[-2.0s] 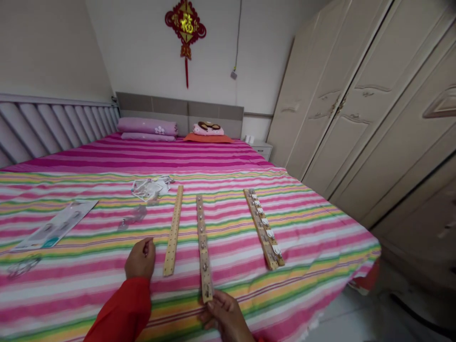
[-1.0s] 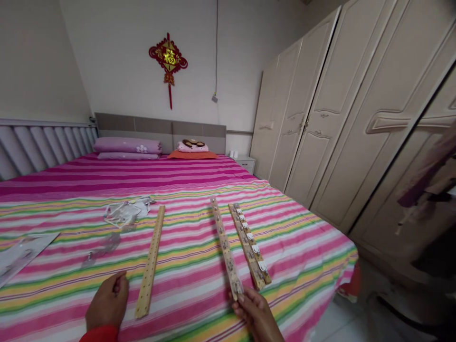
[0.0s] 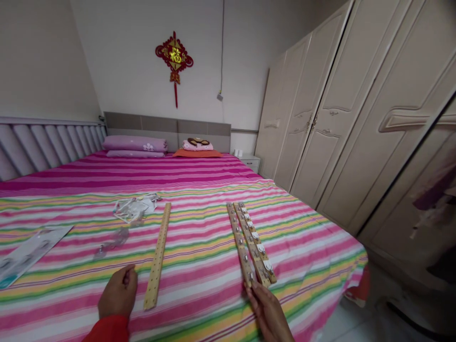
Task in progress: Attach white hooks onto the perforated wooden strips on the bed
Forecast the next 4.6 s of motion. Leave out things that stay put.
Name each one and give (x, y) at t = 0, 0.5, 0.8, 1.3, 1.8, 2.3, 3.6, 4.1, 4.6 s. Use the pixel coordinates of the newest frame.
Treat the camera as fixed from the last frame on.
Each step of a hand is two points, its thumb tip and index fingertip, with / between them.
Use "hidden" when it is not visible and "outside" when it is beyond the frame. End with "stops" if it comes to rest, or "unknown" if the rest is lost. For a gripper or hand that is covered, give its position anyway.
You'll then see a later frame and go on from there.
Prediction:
perforated wooden strip: (160, 250) (160, 250) (160, 250) (159, 250) (173, 260) (178, 263) stops
clear adhesive hook: hidden hidden hidden hidden hidden hidden (152, 254) (181, 289) (190, 301)
left hand: (135, 270)/(135, 267) (132, 272)/(134, 268) (132, 271)/(135, 268) (132, 271)/(135, 268) (132, 272)/(135, 269) (132, 271)/(133, 269) (147, 266)/(149, 262) (171, 309)/(178, 302) (182, 329)/(186, 323)
right hand: (253, 283)/(251, 281) (253, 295)/(254, 288) (219, 315)/(217, 311) (150, 291)/(149, 307) (171, 309)/(173, 323) (196, 296)/(196, 305) (201, 277)/(201, 284) (197, 283)/(189, 295) (189, 311)/(185, 292)

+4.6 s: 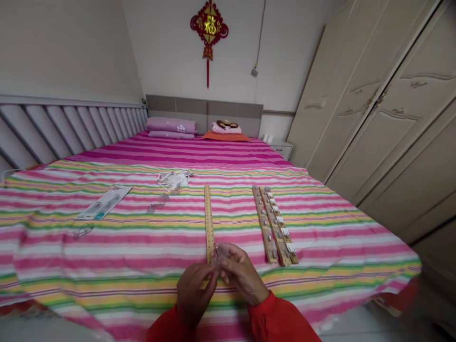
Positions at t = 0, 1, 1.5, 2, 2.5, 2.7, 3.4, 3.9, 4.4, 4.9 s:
clear adhesive hook: (219, 255) (214, 254) (214, 257) (212, 257) (211, 259) (211, 259) (210, 261) (209, 258) stops
left hand: (212, 272)/(215, 269) (210, 258)/(207, 258) (207, 258)/(207, 261) (210, 254)/(213, 258) (212, 254)/(214, 259) (213, 256)/(214, 260) (212, 248)/(210, 260) (216, 240)/(208, 255) (202, 234)/(200, 251) (154, 214)/(153, 208)
right hand: (220, 260)/(215, 247) (217, 247)/(213, 251) (216, 247)/(217, 252) (213, 247)/(213, 250) (214, 248)/(214, 249) (213, 247)/(215, 249) (213, 260)/(214, 265) (211, 258)/(214, 264) (210, 258)/(210, 264) (216, 256)/(212, 263)

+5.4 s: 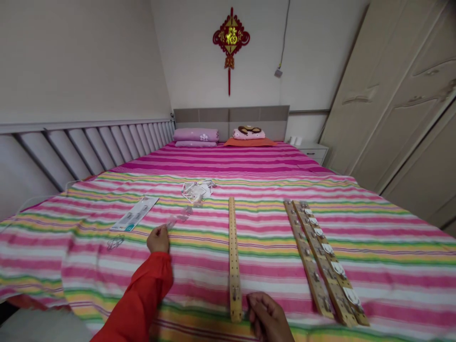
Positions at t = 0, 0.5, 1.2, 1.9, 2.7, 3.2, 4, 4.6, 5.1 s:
clear adhesive hook: (170, 224) (204, 251) (248, 294) (243, 302) (236, 266) stops
left hand: (165, 226)/(168, 228) (201, 259)/(204, 251) (237, 290)/(241, 287) (244, 299)/(247, 298) (236, 262)/(232, 262) (234, 261)/(231, 262) (234, 262)/(229, 263) (234, 251)/(225, 257) (235, 252)/(226, 258)
right hand: (252, 296)/(248, 303) (249, 288)/(246, 288) (253, 288)/(245, 270) (250, 298)/(247, 299) (239, 258)/(241, 261) (240, 260)/(241, 262) (239, 261)/(241, 263) (236, 265)/(241, 259) (234, 263)/(241, 261)

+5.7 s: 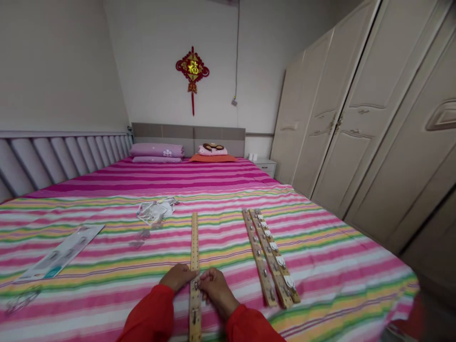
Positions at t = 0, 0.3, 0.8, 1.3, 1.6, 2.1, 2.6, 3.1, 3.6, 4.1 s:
clear adhesive hook: (137, 243) (137, 243) (137, 243) (138, 243) (142, 235) (178, 254) (194, 264) (196, 260) (193, 261) (195, 256)
left hand: (198, 271)/(187, 278) (199, 272)/(187, 281) (189, 271)/(184, 278) (134, 246)/(136, 242) (137, 243)/(137, 243) (176, 257)/(174, 254) (197, 266)/(193, 268) (196, 264)/(194, 262) (195, 252)/(195, 252) (195, 254)/(192, 254)
right hand: (195, 282)/(202, 277) (194, 285)/(203, 278) (201, 287)/(203, 279) (204, 284)/(204, 278) (204, 283)/(205, 277) (206, 279)/(206, 275) (201, 271)/(203, 271) (202, 261)/(203, 265) (199, 260)/(199, 260) (198, 260)/(199, 261)

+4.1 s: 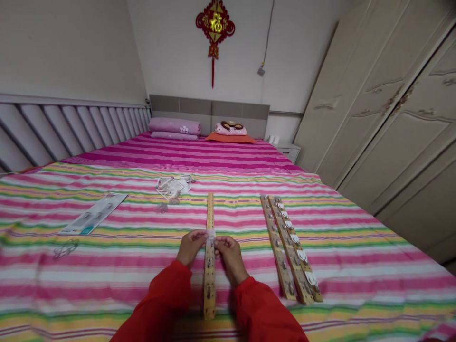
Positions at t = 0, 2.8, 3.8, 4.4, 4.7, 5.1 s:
clear adhesive hook: (163, 206) hidden (181, 218) (195, 226) (209, 227) (213, 233)
left hand: (211, 235)/(208, 233) (177, 214)/(179, 214) (177, 220)/(176, 217) (196, 233)/(195, 228) (208, 234)/(204, 232) (210, 230)/(209, 227)
right hand: (214, 241)/(215, 241) (215, 244)/(215, 240) (218, 242)/(216, 239) (218, 240)/(218, 237) (217, 237)/(216, 234) (220, 227)/(220, 232)

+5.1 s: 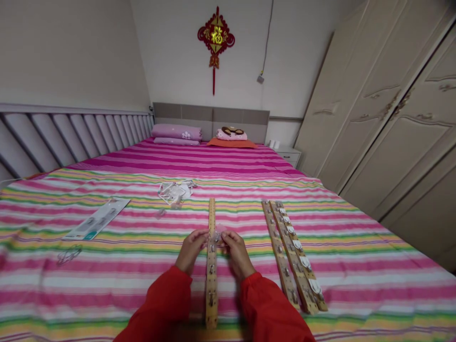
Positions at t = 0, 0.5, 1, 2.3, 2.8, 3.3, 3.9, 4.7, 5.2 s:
clear adhesive hook: (160, 213) (160, 213) (160, 213) (160, 213) (160, 213) (160, 213) (160, 213) (169, 219) (200, 243)
left hand: (212, 235)/(211, 233) (215, 229)/(211, 229) (213, 230)/(210, 229) (214, 233)/(215, 227) (215, 234)/(217, 226) (216, 237)/(215, 235) (193, 232)/(193, 230) (165, 220)/(165, 220) (200, 244)/(203, 244)
right hand: (222, 233)/(222, 238) (217, 229)/(219, 228) (216, 229)/(216, 229) (214, 234)/(218, 227) (214, 235)/(216, 228) (215, 239)/(212, 237) (216, 246)/(215, 250) (221, 241)/(220, 251) (228, 239)/(223, 243)

